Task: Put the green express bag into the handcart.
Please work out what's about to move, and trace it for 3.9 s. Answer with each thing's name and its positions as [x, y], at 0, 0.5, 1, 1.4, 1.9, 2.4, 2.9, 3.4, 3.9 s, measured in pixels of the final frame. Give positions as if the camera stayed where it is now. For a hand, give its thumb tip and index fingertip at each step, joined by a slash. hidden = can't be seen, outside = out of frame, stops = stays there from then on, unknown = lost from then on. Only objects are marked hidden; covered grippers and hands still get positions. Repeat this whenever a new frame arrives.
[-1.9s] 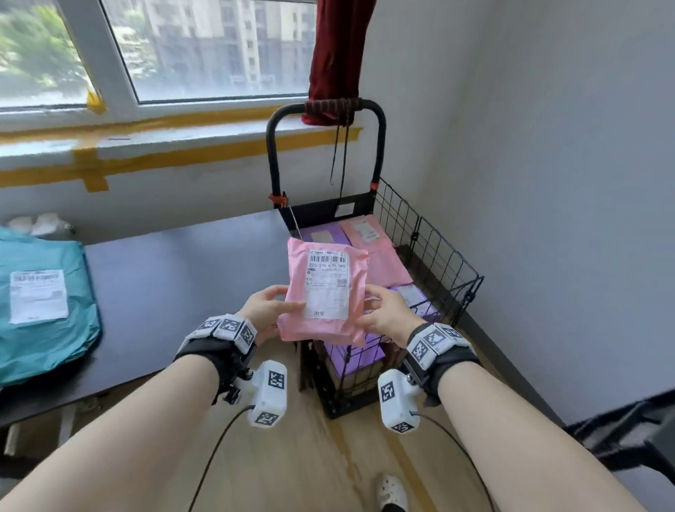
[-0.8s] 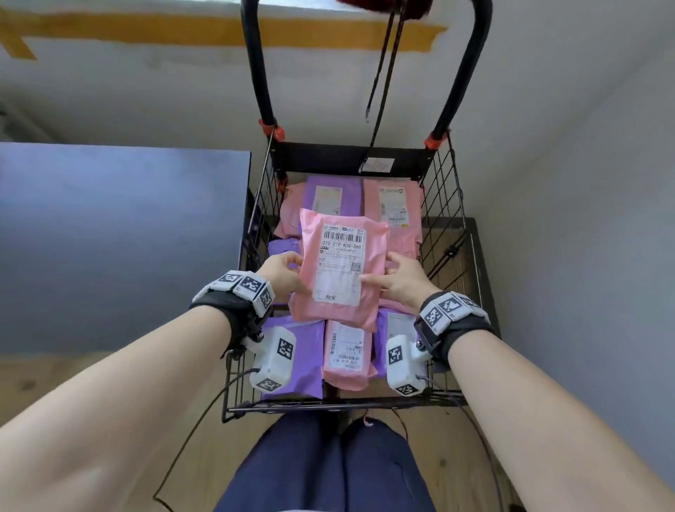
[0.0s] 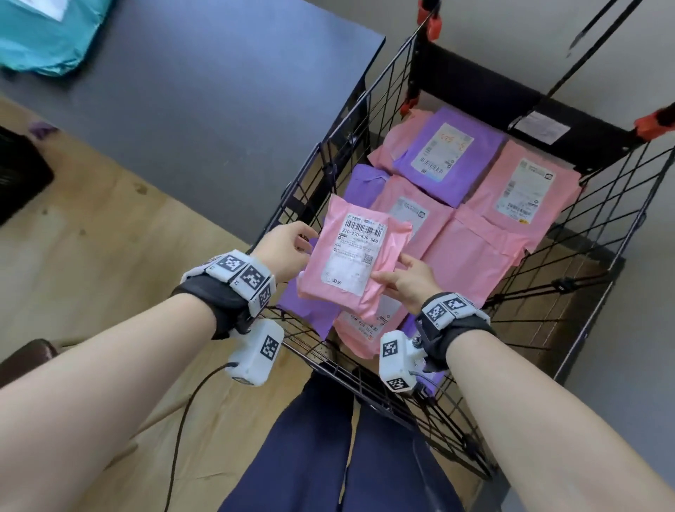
flat pink express bag: [352, 257] [339, 271] [333, 276] [328, 282] stops
left hand: [306, 255]/[317, 238] [287, 267]/[299, 260] [283, 272]/[296, 267] [297, 263]/[309, 258] [308, 264]/[319, 257] [189, 192]/[222, 179] outside outside outside
right hand: [374, 280]/[379, 257] [345, 292]/[349, 279] [349, 296]/[346, 300] [368, 276]/[348, 246] [371, 275]/[360, 255] [328, 175]/[336, 173] [49, 88]/[79, 94] outside outside

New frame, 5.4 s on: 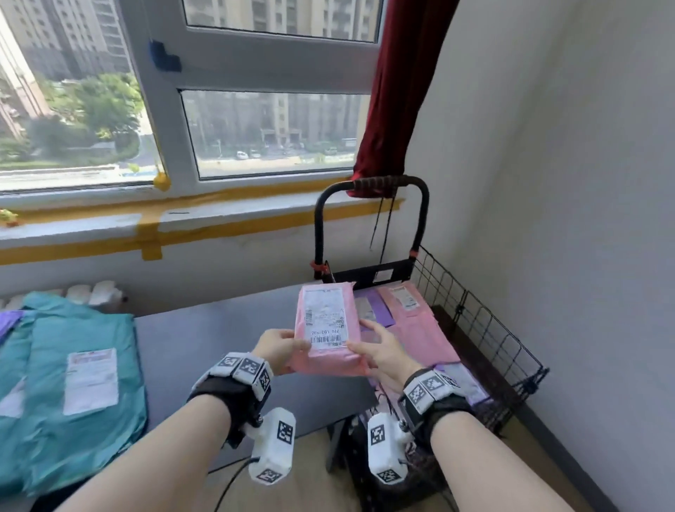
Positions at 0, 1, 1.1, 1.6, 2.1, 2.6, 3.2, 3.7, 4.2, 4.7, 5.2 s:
thick pink express bag: [328, 327] [433, 315] [433, 315] [414, 298] stops
purple express bag: [7, 322] [7, 322] [7, 322] [7, 322] [7, 322] [7, 322] [7, 322] [7, 322] [7, 322] outside outside
left hand: [308, 346]/[309, 337] [431, 321]/[426, 308] [433, 320]/[426, 311] [417, 302]/[414, 298] [406, 302]/[403, 298] [399, 302]/[400, 302] [410, 316]/[405, 315] [299, 381]/[292, 375] outside/[8, 442] outside outside
right hand: [346, 348]/[355, 323] [459, 323]/[452, 312] [458, 324]/[451, 312] [433, 306]/[427, 295] [426, 298]/[420, 289] [431, 290]/[426, 291] [439, 301]/[430, 301] [342, 335]/[331, 337] [143, 380]/[145, 382] [5, 366]/[20, 354] outside

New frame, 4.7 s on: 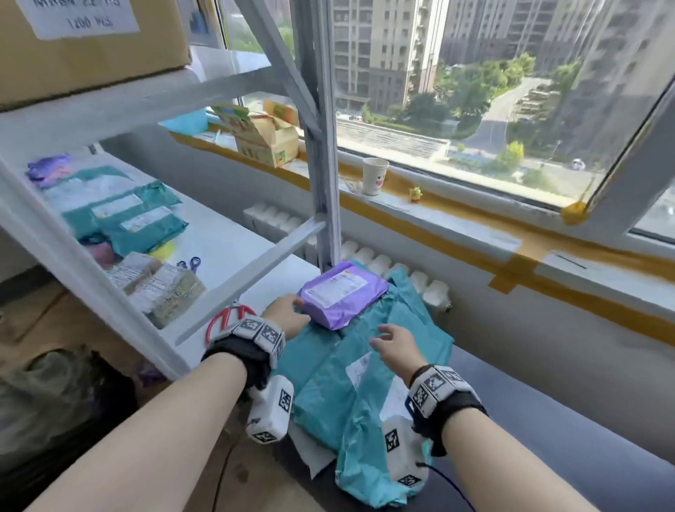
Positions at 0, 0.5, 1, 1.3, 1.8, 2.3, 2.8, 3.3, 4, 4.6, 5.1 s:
purple express bag: [341, 292] [344, 301] [382, 329] [485, 447] outside outside outside outside outside outside outside
left hand: [305, 318]/[302, 306] [313, 297]/[305, 287] [344, 357]/[341, 341] outside/[438, 492] outside outside outside outside outside outside outside
right hand: [368, 340]/[376, 330] [347, 311]/[365, 298] [390, 375]/[422, 339] outside outside outside outside outside outside outside outside

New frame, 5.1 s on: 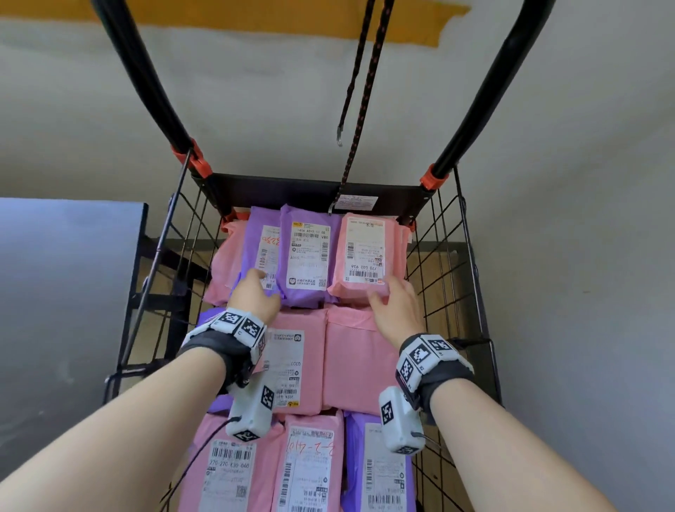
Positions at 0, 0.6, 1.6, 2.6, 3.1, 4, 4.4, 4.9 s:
long green express bag: outside outside outside outside hidden outside outside [361, 448]
left hand: [274, 292]/[262, 274] outside unknown
right hand: [372, 288]/[379, 277] outside/[280, 492] outside outside outside outside [414, 478]/[423, 416] [397, 436]/[407, 401]

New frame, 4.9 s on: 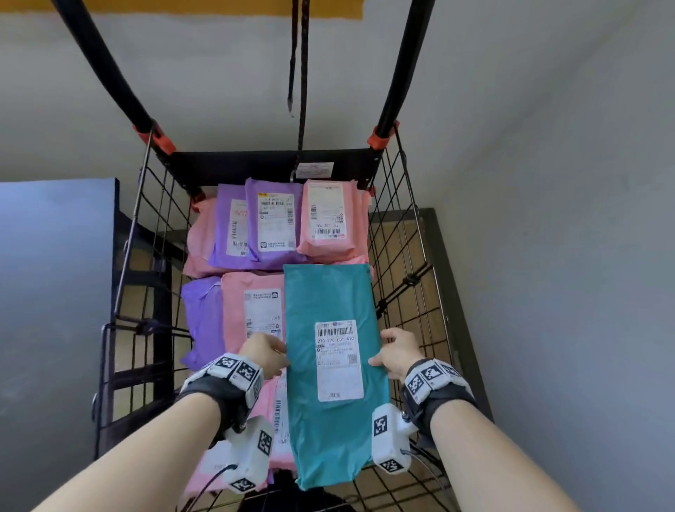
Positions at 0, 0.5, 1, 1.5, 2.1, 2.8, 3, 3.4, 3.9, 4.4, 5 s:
long green express bag: [334, 367] [340, 357] [354, 342] stops
green express bag with slanted label: outside outside outside outside outside outside outside outside outside [117, 471] [277, 355]
left hand: [284, 364]/[286, 357] [293, 349]/[299, 329] [207, 448]/[221, 410] outside unknown
right hand: [368, 362]/[376, 335] [376, 343]/[377, 320] [333, 384]/[324, 361] outside outside outside outside outside outside outside [304, 400]/[328, 342]

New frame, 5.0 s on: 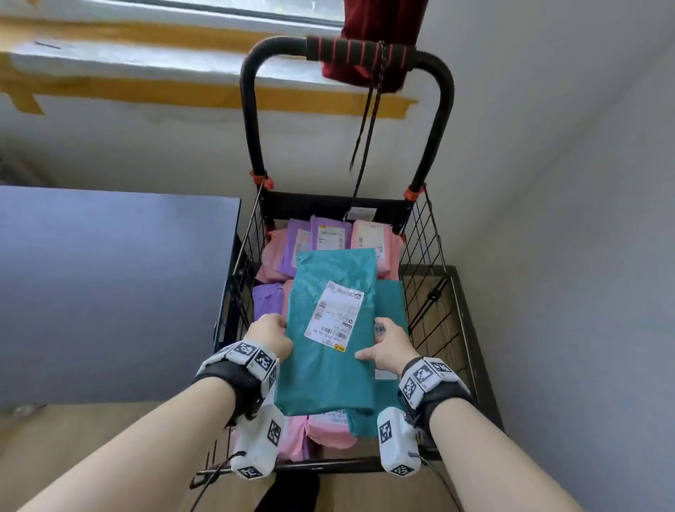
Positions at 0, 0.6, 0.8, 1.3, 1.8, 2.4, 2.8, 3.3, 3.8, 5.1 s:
green express bag with slanted label: [330, 329] [310, 353] [310, 354] [298, 342] stops
short green express bag: outside outside outside outside outside outside outside outside outside [292, 292]
left hand: [286, 343]/[288, 333] [273, 361]/[273, 360] [276, 364]/[276, 367] [277, 346]/[283, 334] [103, 384]/[124, 365] outside outside outside outside [215, 354]/[222, 322]
right hand: [351, 357]/[369, 324] [329, 370]/[339, 361] [336, 367]/[347, 364] [354, 354]/[364, 350] [240, 343]/[252, 345] outside outside outside outside [317, 367]/[343, 319]

